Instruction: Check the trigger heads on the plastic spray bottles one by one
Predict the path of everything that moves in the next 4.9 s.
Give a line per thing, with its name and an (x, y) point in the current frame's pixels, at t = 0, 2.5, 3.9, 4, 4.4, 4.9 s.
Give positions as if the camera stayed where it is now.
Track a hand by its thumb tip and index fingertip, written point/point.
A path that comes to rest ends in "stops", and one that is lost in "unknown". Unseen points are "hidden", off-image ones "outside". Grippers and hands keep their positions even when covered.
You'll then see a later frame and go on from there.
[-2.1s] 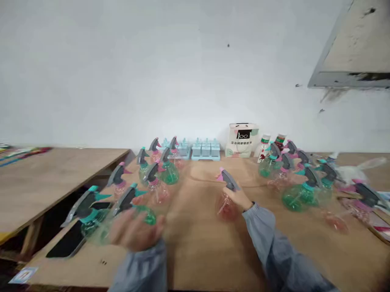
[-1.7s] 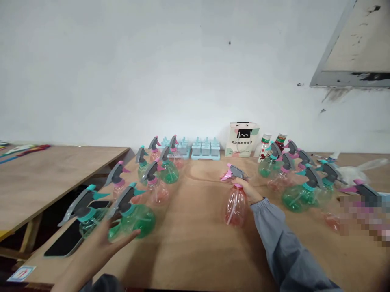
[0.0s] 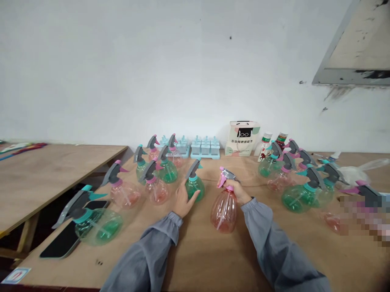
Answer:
pink spray bottle: (225, 206) (327, 220) stops
green spray bottle: (194, 186) (200, 188) (222, 202) stops
pink spray bottle: (156, 188) (156, 188) (184, 189) stops
left hand: (197, 190)/(188, 178) (203, 196)/(194, 180) (190, 187)/(184, 182) unknown
right hand: (224, 185)/(220, 182) (271, 195)/(270, 190) (221, 180)/(214, 174) (222, 180)/(214, 175) (221, 180)/(215, 177) (221, 181)/(216, 180)

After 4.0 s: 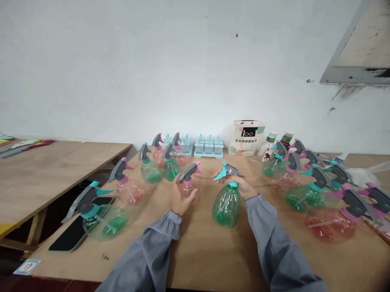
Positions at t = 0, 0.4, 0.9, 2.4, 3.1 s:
green spray bottle: (227, 201) (229, 201) (227, 202) (230, 190) (251, 169)
right hand: (227, 179)/(219, 174) (226, 179)/(220, 176) (226, 181)/(221, 179) (233, 171)/(229, 171) (244, 171)/(259, 165)

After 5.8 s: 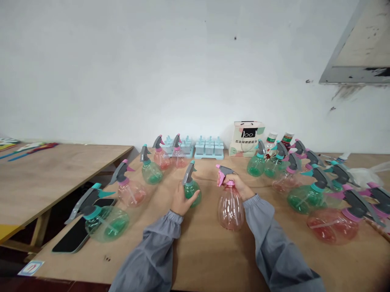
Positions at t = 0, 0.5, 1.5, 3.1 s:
pink spray bottle: (230, 204) (228, 203) (222, 195) hidden
right hand: (225, 181)/(218, 179) (224, 181)/(219, 180) (228, 173)/(225, 172) unknown

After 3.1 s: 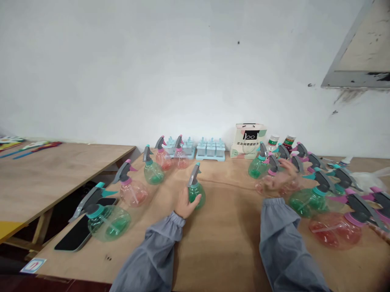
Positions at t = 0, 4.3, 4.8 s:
green spray bottle: (196, 191) (272, 198) (280, 200)

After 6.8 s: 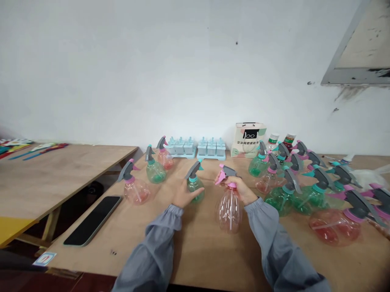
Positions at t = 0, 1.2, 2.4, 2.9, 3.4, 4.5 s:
pink spray bottle: (230, 206) (221, 203) (276, 230) (303, 232) (298, 226) (298, 226)
green spray bottle: hidden (196, 183) (197, 183) (196, 183) (203, 188) (220, 199)
pink spray bottle: (135, 188) (135, 188) (135, 188) (135, 188) (135, 188) (155, 187)
right hand: (225, 182)/(218, 180) (224, 180)/(218, 177) (284, 201)/(283, 201) (309, 208)/(326, 196) (261, 224)/(261, 212) (219, 177)/(213, 171)

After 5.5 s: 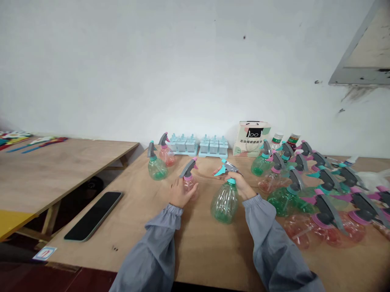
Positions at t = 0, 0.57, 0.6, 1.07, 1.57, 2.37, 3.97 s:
green spray bottle: (225, 199) (225, 197) (226, 197) (228, 192) (236, 178) (243, 158) (243, 160)
pink spray bottle: (190, 184) (189, 185) (189, 184) (188, 183) (188, 184) (190, 184) (230, 188)
left hand: (196, 183)/(186, 177) (195, 183)/(186, 179) (195, 183)/(186, 180) (195, 183)/(186, 179) (195, 183)/(186, 178) (195, 184)/(187, 176) (167, 170)/(155, 165)
right hand: (226, 176)/(220, 172) (227, 174)/(224, 173) (227, 174)/(225, 174) (229, 170)/(227, 172) (232, 169)/(240, 161) (236, 163)/(250, 161) (225, 169)/(221, 167)

